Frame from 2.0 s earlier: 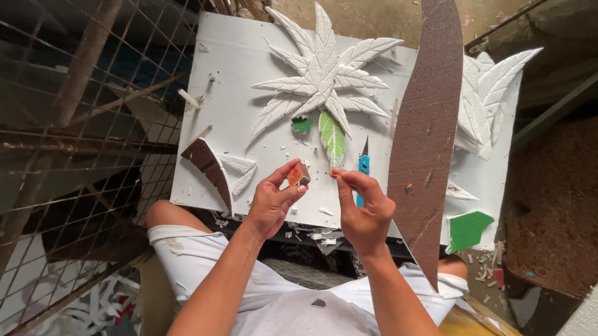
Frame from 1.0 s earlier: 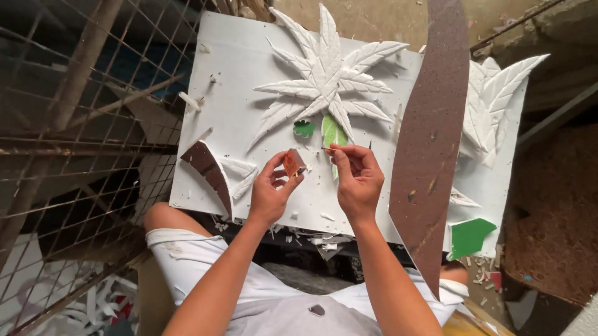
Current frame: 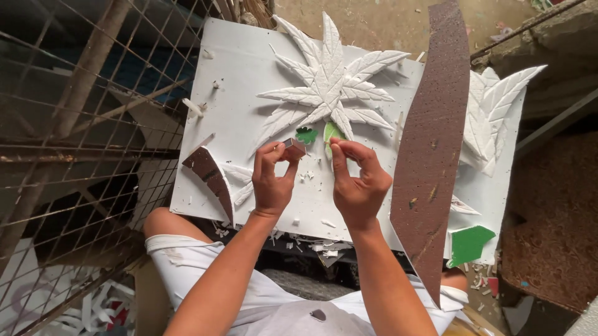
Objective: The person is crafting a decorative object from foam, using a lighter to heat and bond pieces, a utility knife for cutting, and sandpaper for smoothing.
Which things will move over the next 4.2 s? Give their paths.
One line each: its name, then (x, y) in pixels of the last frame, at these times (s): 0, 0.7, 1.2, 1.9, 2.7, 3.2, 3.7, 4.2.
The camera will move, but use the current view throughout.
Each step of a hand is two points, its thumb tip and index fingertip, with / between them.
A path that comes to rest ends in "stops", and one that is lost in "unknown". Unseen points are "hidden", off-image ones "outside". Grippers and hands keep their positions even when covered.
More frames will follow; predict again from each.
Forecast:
orange matchbox: (292, 149) (289, 154) (298, 172) (303, 180) stops
matchstick: (328, 142) (322, 148) (305, 123) (195, 107) (194, 106) (277, 99) (364, 90) (371, 132)
left hand: (296, 156)/(282, 144) (293, 158)/(288, 152) (307, 183)/(291, 163) (303, 189)/(292, 171) (304, 189)/(291, 169) stops
right hand: (335, 147)/(339, 144) (323, 148)/(326, 148) (316, 127)/(319, 124) (207, 108)/(210, 109) (207, 105)/(210, 112) (347, 76)/(353, 72) (374, 95)/(374, 94) (377, 125)/(382, 115)

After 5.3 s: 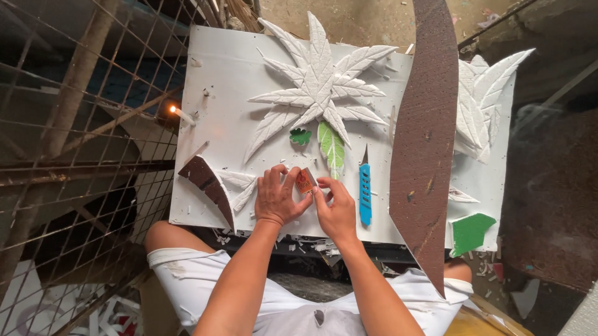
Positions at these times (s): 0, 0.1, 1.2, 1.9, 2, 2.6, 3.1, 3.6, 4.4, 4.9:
orange matchbox: (305, 181) (307, 184) (320, 196) stops
long curved brown foam piece: (425, 140) (425, 140) (428, 128) (491, 125) (492, 127) (494, 125) (489, 120) stops
light green foam leaf: (331, 147) (331, 147) (331, 147) (331, 147) (331, 147) (331, 147) (331, 147) (331, 147) (336, 137) (328, 135)
thin translucent glue stick: (391, 121) (391, 121) (391, 121) (391, 121) (391, 121) (391, 121) (396, 117) (380, 116) hidden hidden
left hand: (309, 196)/(298, 172) (311, 198)/(301, 173) (303, 183)/(295, 171) stops
right hand: (314, 188)/(316, 181) (316, 191)/(318, 185) (392, 190)/(431, 154) (465, 200)/(498, 164) (462, 198)/(500, 163) (463, 154)/(475, 146) (401, 124)/(402, 124) (382, 123)/(390, 118) (330, 150)/(346, 132) (323, 145)/(343, 127)

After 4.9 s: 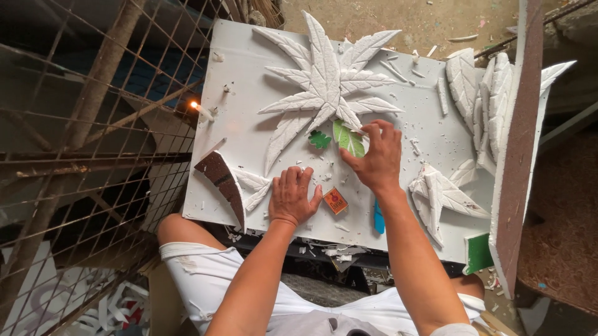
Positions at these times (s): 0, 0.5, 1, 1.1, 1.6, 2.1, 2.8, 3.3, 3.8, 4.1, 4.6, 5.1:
light green foam leaf: (348, 140) (339, 125) (337, 125) (337, 125) (337, 124) (339, 124) (340, 123) (340, 125) (346, 138) stops
thin translucent glue stick: hidden (315, 143) (319, 138) (319, 138) (316, 138) (316, 140) (318, 141) (320, 144) (363, 150) hidden hidden hidden
left hand: (319, 188)/(310, 175) (320, 188)/(310, 175) (320, 189)/(310, 175) (320, 189)/(310, 174) (320, 189)/(310, 174) (319, 189)/(310, 173) (319, 189)/(310, 173) (320, 188)/(310, 175) (319, 188)/(310, 175) (317, 187)/(311, 175) (314, 175)/(308, 164) (322, 145)/(302, 129)
right hand: (341, 149)/(363, 133) (322, 143)/(325, 141) (321, 142)/(332, 144) (322, 141)/(333, 146) (320, 139)/(328, 145) (320, 135)/(325, 143) (318, 134)/(331, 143) (320, 137)/(332, 148) (358, 144)/(360, 153) (348, 154)/(374, 155) (342, 156)/(365, 152) (339, 157)/(361, 153)

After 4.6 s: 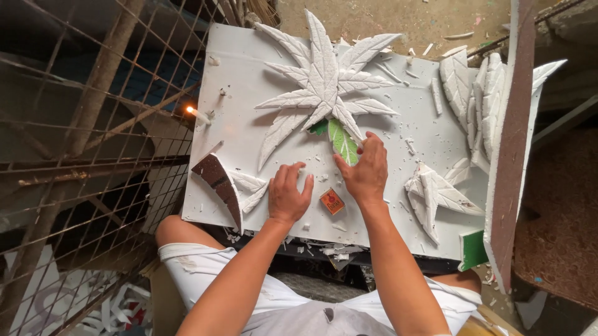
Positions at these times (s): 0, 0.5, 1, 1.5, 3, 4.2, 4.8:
light green foam leaf: (343, 142) (343, 144) (345, 143) (342, 148) (343, 155) stops
left hand: (310, 177)/(304, 167) (318, 147)/(298, 132) (324, 141)/(307, 130) (329, 143)/(312, 138) (336, 137)/(316, 140) (331, 143)/(315, 137) (328, 143)/(314, 136)
right hand: (338, 158)/(360, 153) (335, 158)/(356, 155) (337, 158)/(359, 157) (333, 159)/(356, 159) (332, 168)/(356, 163) (336, 174)/(359, 170) (336, 175)/(356, 169)

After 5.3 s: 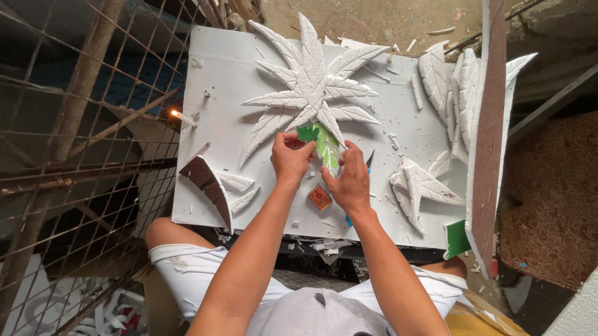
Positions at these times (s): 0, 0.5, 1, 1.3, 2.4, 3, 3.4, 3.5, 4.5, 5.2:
left hand: (312, 146)/(299, 139) (306, 141)/(289, 135) (310, 136)/(292, 129) (311, 135)/(292, 129) (306, 143)/(295, 138) (305, 141)/(297, 138) (306, 134)/(297, 131) (306, 132)/(298, 130) (306, 132)/(299, 131) (307, 150)/(299, 142)

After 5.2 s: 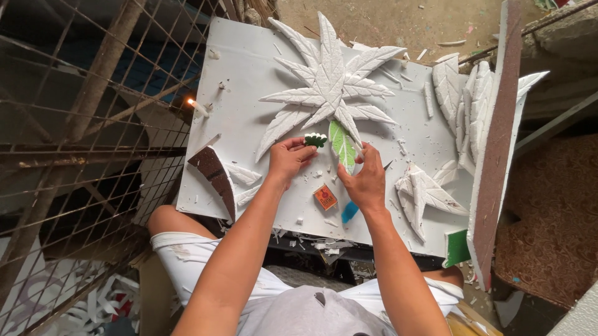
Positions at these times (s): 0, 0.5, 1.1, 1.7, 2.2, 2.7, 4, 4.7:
thin translucent glue stick: hidden hidden (199, 113) (203, 115) (200, 113) (203, 114) (208, 116) (338, 142)
right hand: (341, 166)/(359, 164) (354, 147)/(349, 152) (213, 130)/(213, 126) (210, 129)/(214, 125) (211, 119)/(213, 127) (210, 123)/(212, 121) (223, 128)/(220, 113) (344, 143)/(341, 139)

